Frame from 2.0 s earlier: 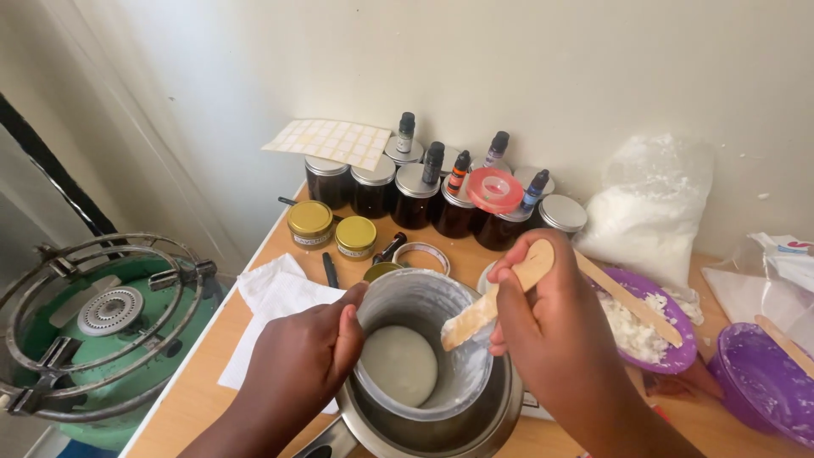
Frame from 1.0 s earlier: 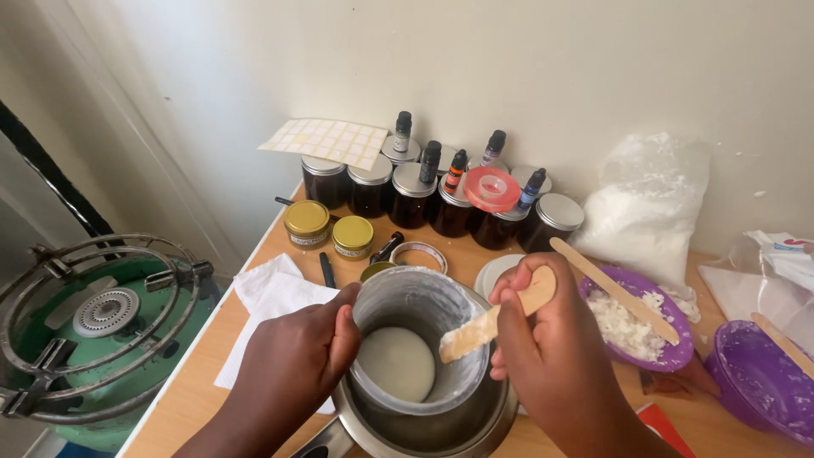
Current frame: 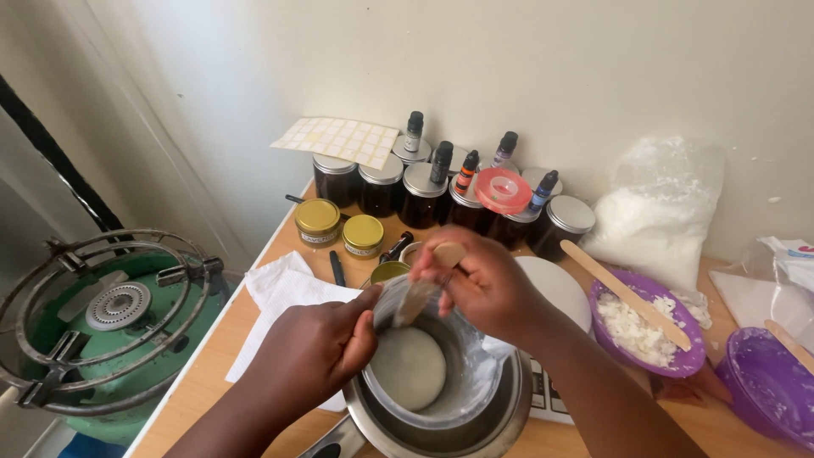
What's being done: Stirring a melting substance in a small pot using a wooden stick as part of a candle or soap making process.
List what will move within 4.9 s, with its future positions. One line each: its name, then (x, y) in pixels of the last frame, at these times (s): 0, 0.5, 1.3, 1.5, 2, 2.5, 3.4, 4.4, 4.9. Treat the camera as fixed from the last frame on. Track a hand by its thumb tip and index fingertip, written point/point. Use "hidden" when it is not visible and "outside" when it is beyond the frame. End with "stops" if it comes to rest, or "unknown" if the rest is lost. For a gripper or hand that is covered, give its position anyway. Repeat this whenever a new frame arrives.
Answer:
wooden stirring stick: (427, 284) (506, 277) (465, 273) (421, 278) (430, 289) (513, 317) (391, 314) (439, 427) (501, 420)
clear plastic jug of melting wax: (431, 352) (430, 350) (433, 353) (434, 352) (433, 358) (428, 347) (433, 372) (441, 362) (440, 364)
left hand: (370, 321)/(384, 297) (365, 314)/(379, 293) (371, 322)/(384, 306) (372, 322)/(389, 309) (365, 313)/(382, 300) (358, 309)/(374, 292) (361, 318)/(364, 350) (394, 352)/(393, 300) (387, 345)/(390, 298)
right hand: (424, 272)/(421, 263) (518, 251)/(521, 241) (474, 251)/(478, 247) (429, 256)/(433, 263) (446, 270)/(459, 271) (518, 294)/(526, 294) (381, 290)/(393, 306) (465, 428)/(465, 456) outside

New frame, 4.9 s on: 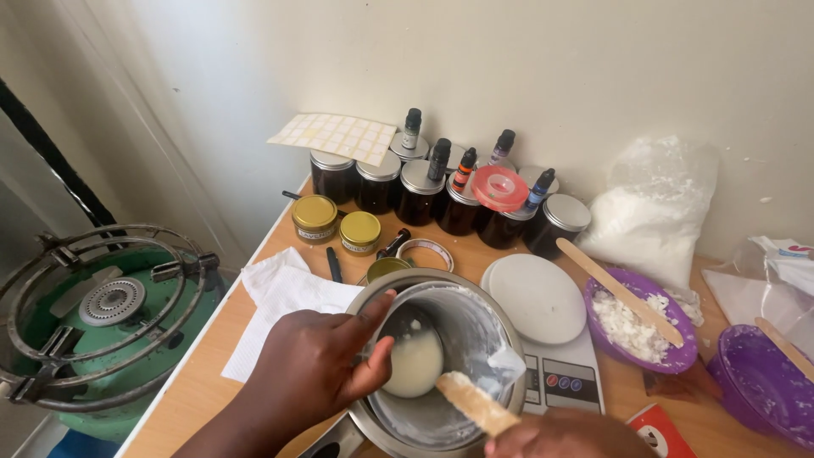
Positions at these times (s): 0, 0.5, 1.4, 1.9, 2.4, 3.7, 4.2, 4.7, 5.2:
wooden stirring stick: (499, 420) (528, 365) (509, 317) (519, 317) (534, 328) (441, 273) (393, 305) (478, 308) (480, 323)
clear plastic jug of melting wax: (439, 364) (435, 359) (431, 360) (432, 359) (432, 359) (431, 360) (429, 374) (428, 356) (425, 349)
left hand: (386, 344)/(389, 298) (381, 334)/(381, 295) (379, 332)/(380, 296) (381, 331)/(383, 298) (379, 327)/(382, 298) (371, 323)/(386, 301) (366, 319)/(374, 336) (356, 316)/(380, 294) (351, 314)/(370, 287)
right hand: outside (524, 398)/(547, 356) (521, 324)/(542, 314) (532, 322)/(557, 311) (545, 321)/(567, 309) (446, 254)/(458, 257) (396, 280)/(405, 296) (535, 237)/(523, 254) (528, 241)/(509, 250)

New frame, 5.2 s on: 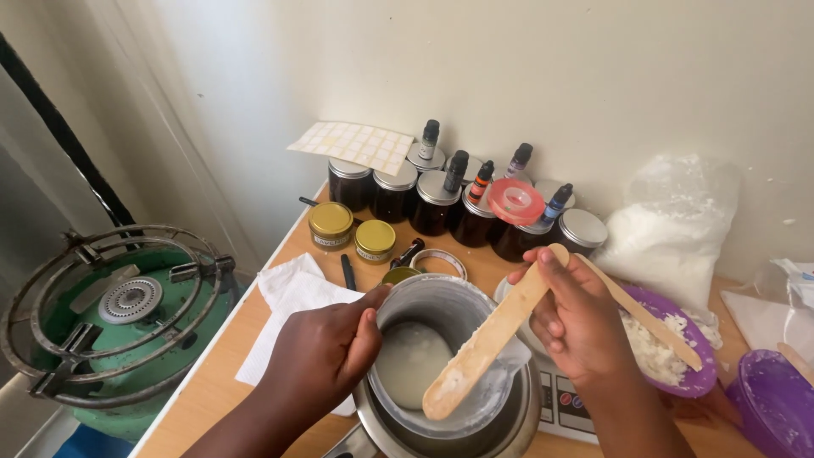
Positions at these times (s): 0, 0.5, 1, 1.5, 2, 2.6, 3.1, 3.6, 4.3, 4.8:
wooden stirring stick: (496, 332) (497, 334) (476, 331) (498, 314) (499, 318) (506, 330) (511, 311) (567, 286) (641, 284) (621, 326)
clear plastic jug of melting wax: (441, 356) (442, 352) (442, 354) (441, 354) (447, 360) (456, 368) (454, 370) (452, 375) (452, 368) (445, 358)
left hand: (370, 318)/(388, 292) (370, 315)/(386, 291) (371, 317)/(388, 292) (370, 318)/(386, 291) (375, 324)/(392, 294) (388, 340)/(404, 301) (392, 340)/(406, 306) (398, 348)/(413, 315) (386, 331)/(387, 339) (380, 318)/(396, 299)
right hand: (547, 252)/(527, 260) (548, 256)/(528, 265) (519, 271)/(514, 266) (555, 252)/(534, 249) (557, 263)/(532, 266) (552, 282)/(527, 282) (548, 264)/(533, 269) (620, 234)/(610, 239) (720, 238)/(705, 244) (675, 299)/(668, 290)

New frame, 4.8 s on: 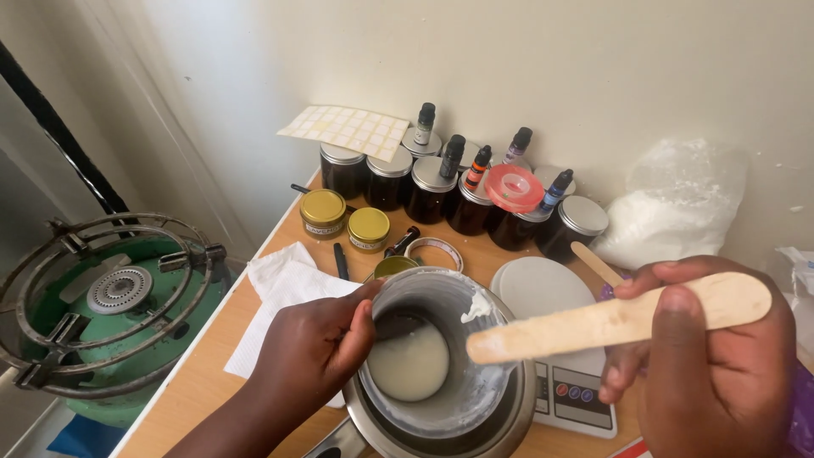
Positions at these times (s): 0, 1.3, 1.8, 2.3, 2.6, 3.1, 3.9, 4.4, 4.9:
wooden stirring stick: (618, 321) (548, 281) (534, 289) (615, 263) (639, 272) (638, 314) (579, 281) (466, 346) (486, 331)
clear plastic jug of melting wax: (435, 352) (439, 359) (442, 367) (438, 362) (430, 347) (429, 346) (432, 355) (440, 359) (441, 364)
left hand: (366, 310)/(384, 291) (366, 313)/(387, 299) (378, 327)/(389, 316) (369, 315)/(389, 298) (361, 299)/(381, 299) (360, 297)/(366, 331) (366, 308)/(385, 299) (372, 319)/(376, 315) (377, 326)/(356, 350)
right hand: (677, 292)/(670, 282) (631, 231)/(607, 236) (610, 225)/(586, 239) (715, 217)/(691, 228) (732, 245)/(719, 235) (699, 290)/(688, 285) (648, 274)/(644, 256) (490, 350)/(485, 343) (507, 342)/(482, 307)

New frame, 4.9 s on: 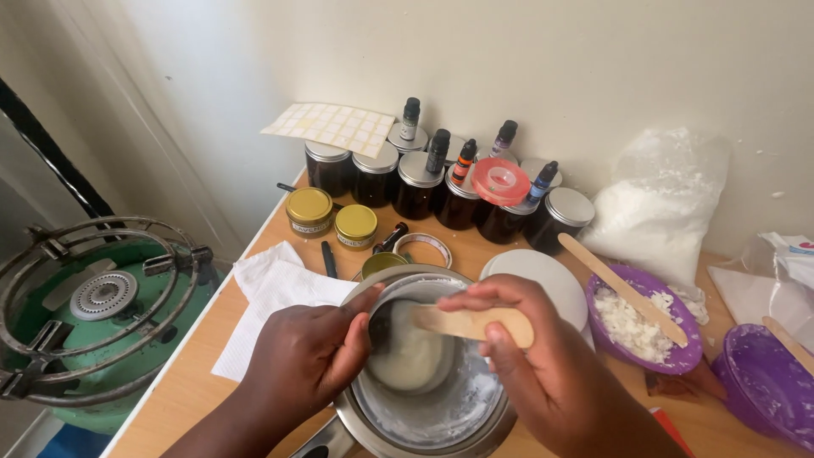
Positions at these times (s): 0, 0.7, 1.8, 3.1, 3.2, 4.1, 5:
wooden stirring stick: (471, 324) (438, 353) (440, 351) (476, 329) (468, 333) (449, 344) (462, 335)
left hand: (363, 324)/(344, 349) (365, 330)/(378, 312) (362, 324)/(376, 298) (365, 321)/(376, 311) (366, 322)/(372, 314) (367, 326)/(356, 345) (367, 326)/(362, 337)
right hand: (491, 335)/(466, 301) (460, 349)/(434, 334) (466, 343)/(440, 332) (486, 340)/(465, 319) (479, 351)/(460, 327) (476, 328)/(455, 322) (468, 333)/(448, 327)

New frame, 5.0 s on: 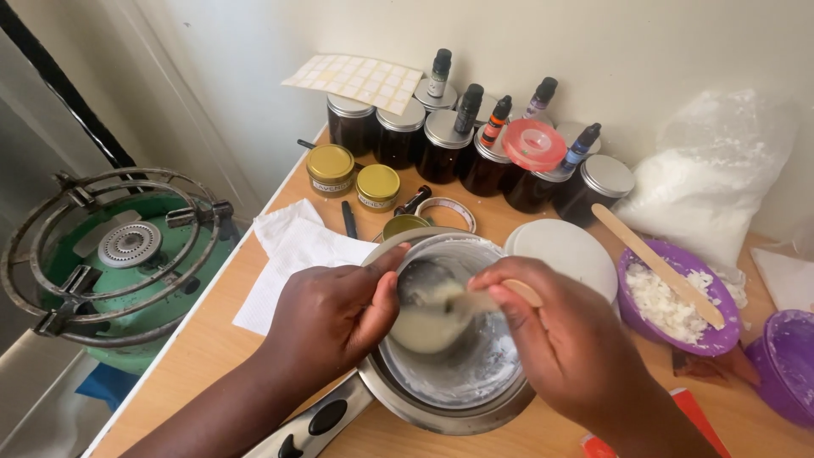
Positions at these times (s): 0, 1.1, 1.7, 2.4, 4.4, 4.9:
wooden stirring stick: (491, 299) (483, 297) (489, 286) (487, 312) (515, 294) (515, 294)
left hand: (390, 284)/(383, 296) (389, 284)/(396, 279) (387, 282)/(397, 268) (390, 285)/(383, 296) (385, 278)/(399, 263) (388, 268)/(404, 252)
right hand: (498, 297)/(476, 290) (513, 311)/(486, 297) (506, 291)/(482, 273) (497, 301)/(473, 297) unknown

